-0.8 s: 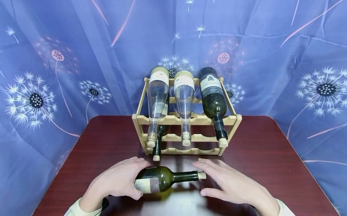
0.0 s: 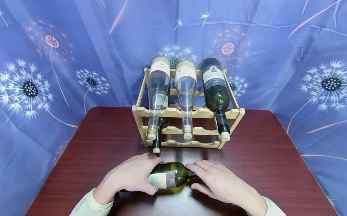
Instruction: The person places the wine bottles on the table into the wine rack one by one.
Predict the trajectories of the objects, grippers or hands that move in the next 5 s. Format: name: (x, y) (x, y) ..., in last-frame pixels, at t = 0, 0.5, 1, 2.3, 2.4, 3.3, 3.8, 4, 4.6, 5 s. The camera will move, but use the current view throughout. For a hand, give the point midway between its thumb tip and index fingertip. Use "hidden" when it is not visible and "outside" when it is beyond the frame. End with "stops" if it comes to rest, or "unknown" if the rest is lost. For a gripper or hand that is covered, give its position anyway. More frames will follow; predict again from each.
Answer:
green wine bottle with pale picture label: (166, 176) (175, 179) (180, 180) (208, 165) (208, 162) (212, 148) (215, 145) (213, 145) (210, 148) (205, 149)
left hand: (159, 179) (167, 184) (170, 180) (142, 167) (141, 165) (132, 152) (126, 152) (125, 151) unknown
right hand: (191, 176) (192, 175) (199, 176) (229, 163) (230, 162) (235, 155) (236, 154) (235, 155) (232, 162) (226, 164)

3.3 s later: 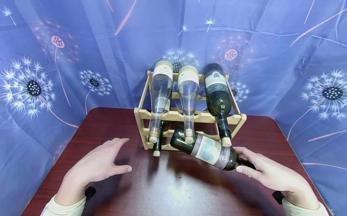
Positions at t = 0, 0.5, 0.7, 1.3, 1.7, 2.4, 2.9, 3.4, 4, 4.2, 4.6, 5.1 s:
green wine bottle with pale picture label: (213, 152) (215, 150) (214, 149) (210, 153) (206, 153) (193, 148) (189, 143) (187, 134) (186, 124) (186, 121) (186, 116) (185, 114)
right hand: (235, 160) (237, 160) (236, 160) (232, 168) (226, 169) (205, 172) (196, 174) (190, 168) (188, 155) (188, 152) (190, 145) (189, 144)

